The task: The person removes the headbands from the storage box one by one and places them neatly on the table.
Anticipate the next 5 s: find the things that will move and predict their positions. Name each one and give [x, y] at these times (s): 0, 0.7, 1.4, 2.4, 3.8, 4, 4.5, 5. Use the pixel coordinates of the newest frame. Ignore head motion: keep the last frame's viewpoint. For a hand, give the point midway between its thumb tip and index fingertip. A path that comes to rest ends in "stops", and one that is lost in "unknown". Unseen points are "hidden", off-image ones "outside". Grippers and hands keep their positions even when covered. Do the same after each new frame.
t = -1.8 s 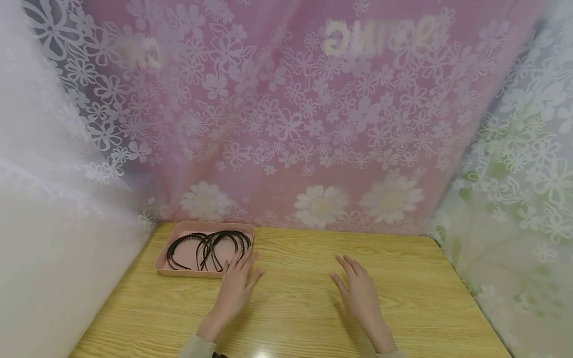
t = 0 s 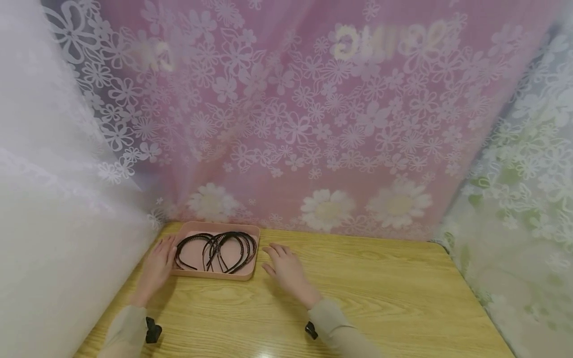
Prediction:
pink plastic tray: [213, 251] [213, 251] [214, 251] [223, 252] [234, 255] [237, 256] [243, 258] [250, 259]
black toothed headband: [232, 252] [232, 252] [232, 251] [239, 253] [251, 257] [254, 258] [259, 259] [267, 260]
black toothed headband: [224, 253] [224, 253] [224, 253] [231, 254] [243, 258] [246, 258] [251, 260] [258, 261]
left hand: [183, 241] [180, 250] [183, 250] [190, 253] [201, 257] [204, 257] [209, 258] [216, 259]
right hand: [269, 255] [257, 256] [257, 255] unknown

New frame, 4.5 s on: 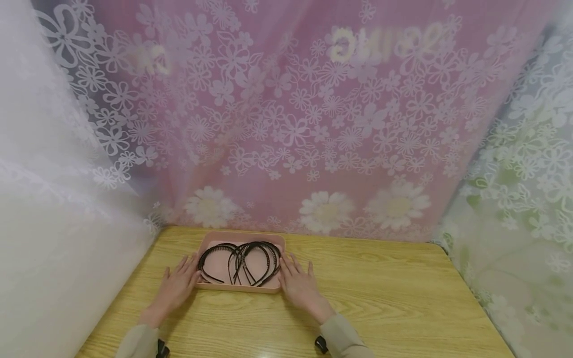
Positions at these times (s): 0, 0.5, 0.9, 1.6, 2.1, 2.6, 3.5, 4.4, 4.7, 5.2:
pink plastic tray: [241, 262] [248, 263] [250, 264] [258, 267] [263, 267] [269, 268] [283, 271] [298, 274] [303, 275] [303, 275]
black toothed headband: [258, 263] [265, 264] [267, 265] [275, 267] [280, 268] [287, 270] [300, 273] [316, 275] [320, 277] [320, 277]
black toothed headband: [249, 264] [256, 265] [258, 266] [266, 268] [270, 269] [277, 271] [291, 274] [306, 276] [310, 277] [311, 278]
left hand: [206, 263] [214, 263] [217, 265] [224, 266] [229, 268] [236, 269] [250, 273] [265, 277] stops
right hand: [285, 266] [293, 268] [296, 269] [303, 273] [309, 275] [316, 276] [332, 279] [347, 280] stops

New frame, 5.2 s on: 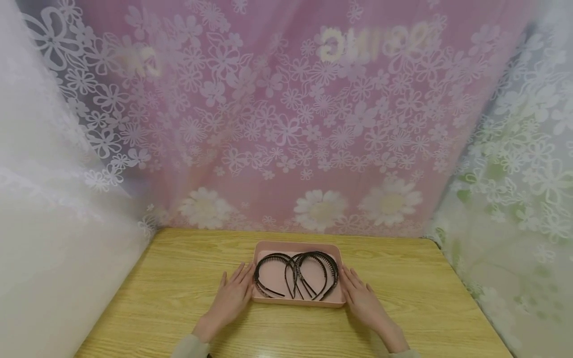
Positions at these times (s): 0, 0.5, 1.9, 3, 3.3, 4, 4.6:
pink plastic tray: [298, 273] [296, 276] [296, 290] stops
black toothed headband: [315, 274] [314, 277] [314, 290] stops
black toothed headband: [306, 275] [305, 277] [304, 291] stops
left hand: [260, 275] [260, 278] [256, 288] [267, 272] unknown
right hand: [346, 279] [347, 281] [347, 299] [346, 298] [349, 287] [331, 267] [327, 269]

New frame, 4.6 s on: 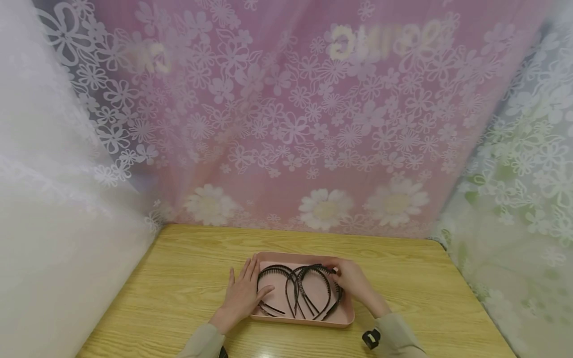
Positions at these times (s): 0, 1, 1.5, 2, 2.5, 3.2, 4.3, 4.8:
black toothed headband: [320, 289] [317, 288] [317, 279] [324, 272] [338, 265] [362, 260] [373, 259] [371, 260]
right hand: [332, 269] [329, 268] [334, 260] [343, 252] [357, 246] [380, 239] [387, 237] [384, 239]

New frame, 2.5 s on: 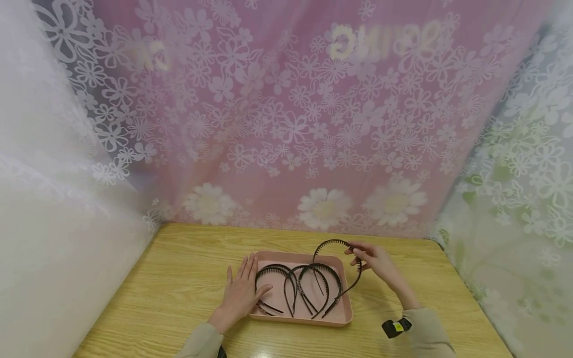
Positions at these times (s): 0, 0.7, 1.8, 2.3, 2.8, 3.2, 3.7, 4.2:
black toothed headband: [337, 265] [361, 259] [371, 258] [369, 259] [365, 263] stops
right hand: [355, 245] [378, 238] [386, 237] [383, 239] [379, 245] [380, 248] stops

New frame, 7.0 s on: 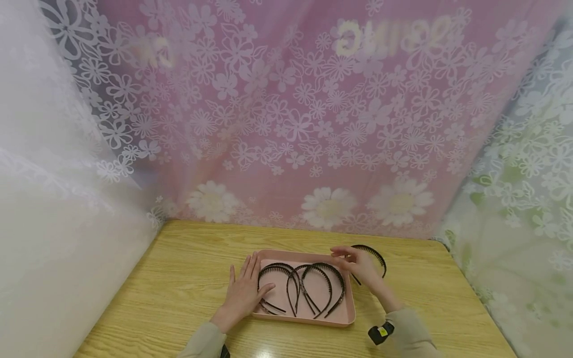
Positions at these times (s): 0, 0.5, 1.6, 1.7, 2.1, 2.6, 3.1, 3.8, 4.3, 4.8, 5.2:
black toothed headband: [309, 288] [309, 288] [308, 288] [309, 287] [308, 285] [315, 274] [322, 271] [345, 265] [361, 263] [377, 261] [393, 263]
right hand: [338, 254] [330, 265] [327, 269] [328, 268] [327, 264] [337, 253] [344, 251] [367, 246] [383, 245] [400, 247] [415, 247]

